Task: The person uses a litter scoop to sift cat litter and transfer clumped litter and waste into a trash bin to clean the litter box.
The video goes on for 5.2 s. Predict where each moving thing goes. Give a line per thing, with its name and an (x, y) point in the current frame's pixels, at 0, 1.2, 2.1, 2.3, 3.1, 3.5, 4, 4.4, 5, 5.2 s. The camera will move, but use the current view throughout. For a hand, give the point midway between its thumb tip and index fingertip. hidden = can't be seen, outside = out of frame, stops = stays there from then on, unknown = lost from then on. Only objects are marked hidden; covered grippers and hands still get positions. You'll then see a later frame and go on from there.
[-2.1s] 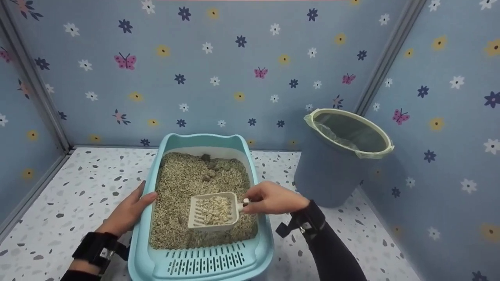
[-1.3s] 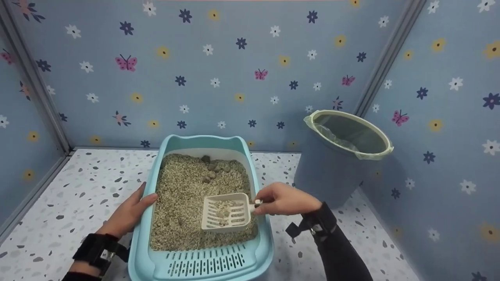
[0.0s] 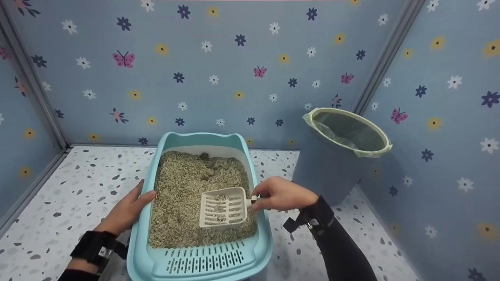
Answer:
white slotted litter scoop: (226, 207) (215, 204) (236, 190) (265, 157) (343, 121) (340, 126) (334, 107) (244, 151) (240, 161) (239, 164)
right hand: (244, 204) (237, 203) (260, 192) (286, 165) (353, 131) (356, 138) (351, 120) (264, 148) (225, 145) (227, 146)

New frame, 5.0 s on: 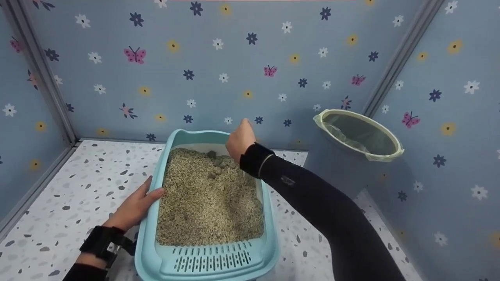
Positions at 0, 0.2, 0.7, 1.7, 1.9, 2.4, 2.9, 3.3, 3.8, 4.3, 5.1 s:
white slotted litter scoop: (249, 161) (248, 164) (245, 170) (225, 169) (220, 166) (217, 164) (211, 162) (210, 162) (210, 159) (203, 157) (200, 158)
right hand: (234, 144) (236, 146) (235, 146) (230, 151) (228, 150) (224, 148) (218, 149) (219, 149) (216, 144) (207, 144) (206, 149)

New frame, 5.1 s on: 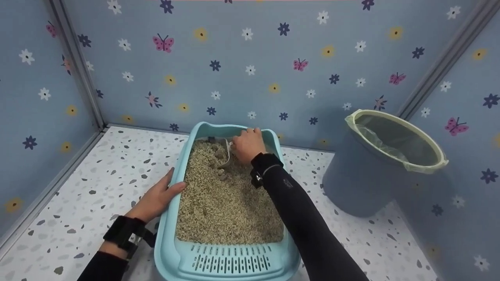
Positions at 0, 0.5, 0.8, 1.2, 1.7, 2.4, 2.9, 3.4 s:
white slotted litter scoop: (222, 152) (221, 153) (226, 154) (225, 154) (218, 150) (215, 159) (215, 161) (224, 153)
right hand: (229, 143) (231, 146) (237, 146) (232, 143) (225, 141) (225, 153) (228, 153) (241, 154)

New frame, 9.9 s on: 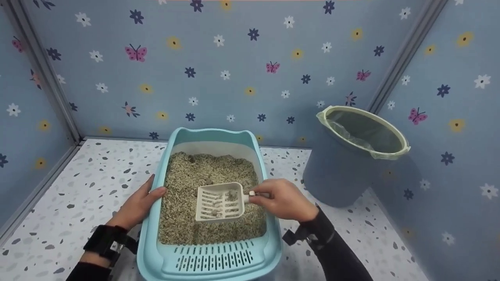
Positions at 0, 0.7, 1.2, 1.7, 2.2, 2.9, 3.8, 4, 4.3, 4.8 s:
white slotted litter scoop: (223, 202) (240, 198) (248, 188) (278, 156) (330, 114) (362, 120) (356, 129) (360, 124) (339, 111) (238, 155)
right hand: (247, 196) (259, 194) (267, 185) (300, 159) (348, 124) (373, 128) (378, 130) (383, 131) (361, 121) (260, 153)

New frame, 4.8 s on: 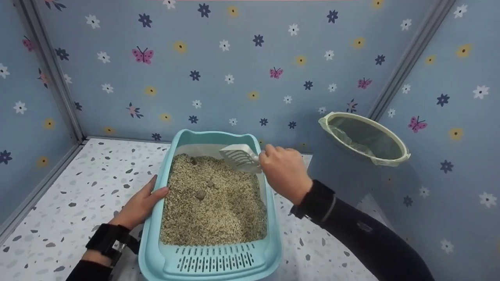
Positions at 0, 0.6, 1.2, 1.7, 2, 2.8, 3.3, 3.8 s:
white slotted litter scoop: (241, 158) (233, 148) (228, 155) (224, 161) (224, 162) (202, 158) (193, 156) (202, 173)
right hand: (262, 156) (238, 153) (229, 148) (225, 149) (225, 152) (209, 147) (202, 152) (215, 164)

